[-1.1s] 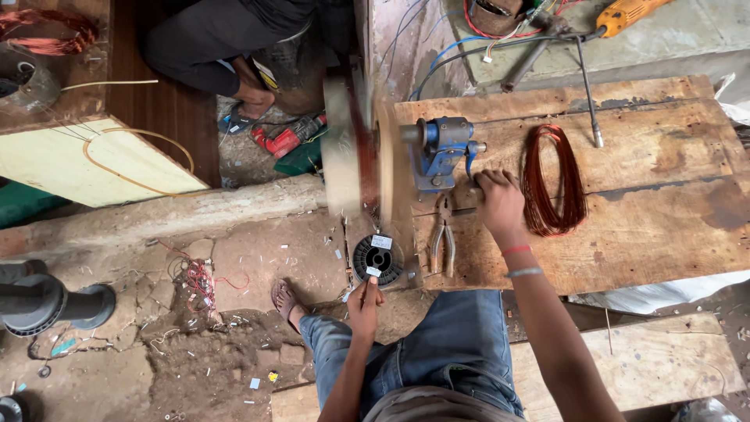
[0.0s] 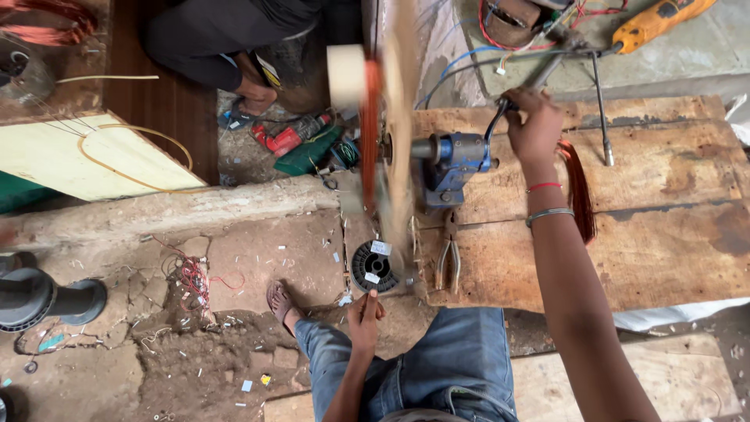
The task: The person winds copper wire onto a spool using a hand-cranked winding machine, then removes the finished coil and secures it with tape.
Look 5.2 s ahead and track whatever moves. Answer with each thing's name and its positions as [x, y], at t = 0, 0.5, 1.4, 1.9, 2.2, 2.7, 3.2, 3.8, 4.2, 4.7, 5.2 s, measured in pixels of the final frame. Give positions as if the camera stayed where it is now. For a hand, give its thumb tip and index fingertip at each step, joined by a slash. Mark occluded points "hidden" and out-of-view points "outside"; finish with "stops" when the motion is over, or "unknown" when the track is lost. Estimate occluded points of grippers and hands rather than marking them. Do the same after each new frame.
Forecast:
blue crank with dark handle: [519, 103] [493, 175] [543, 118] [496, 133] [495, 177] [506, 197] stops
wooden winding frame with white spools: [396, 143] [392, 144] [394, 161] [394, 163] [417, 153] [402, 139] [405, 126] [420, 137] hidden hidden hidden
copper wire coil: [370, 135] [365, 136] [368, 165] [375, 175] [376, 157] [372, 132] [374, 143] hidden hidden hidden hidden
left hand: [372, 291]/[379, 311] [371, 291]/[377, 310] [373, 292]/[383, 307] [372, 287]/[381, 314] [373, 268]/[376, 299] [364, 250]/[371, 249] [376, 155]/[393, 118] [375, 180]/[366, 149] [366, 173]/[360, 151] [348, 175]/[349, 134] [349, 173]/[354, 145]
right hand: [510, 108]/[504, 92] [481, 192]/[478, 176] [541, 127]/[532, 101] [487, 143]/[482, 126] [483, 190]/[482, 176] [478, 206]/[474, 195] [435, 141]/[434, 129] [368, 246]/[341, 211] [388, 178]/[388, 167] [378, 180]/[377, 177] [375, 165]/[383, 161]

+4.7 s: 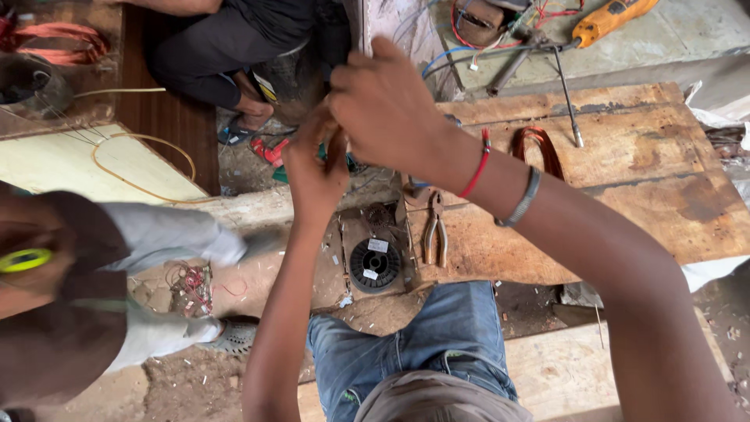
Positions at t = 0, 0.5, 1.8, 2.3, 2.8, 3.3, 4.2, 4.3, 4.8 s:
wooden winding frame with white spools: hidden hidden [394, 147] [394, 147] [394, 147] [386, 140] [387, 74] [389, 73] [390, 84]
copper wire coil: hidden hidden [375, 147] [375, 147] [359, 157] [361, 150] [359, 82] [361, 83] [351, 99]
left hand: [335, 140]/[334, 101] [336, 139]/[338, 111] [340, 176]/[355, 212] [431, 279]/[432, 251] [351, 185]/[356, 187] [368, 118]/[366, 130] [372, 38]/[360, 56] [373, 36]/[358, 55] [378, 39]/[354, 61]
right hand: [359, 136]/[358, 132] [356, 123]/[361, 117] [378, 299]/[420, 266] [426, 246]/[432, 236] [416, 180]/[418, 177] [364, 232]/[372, 197] [364, 175]/[350, 174] [365, 173]/[350, 175] [362, 177]/[349, 181]

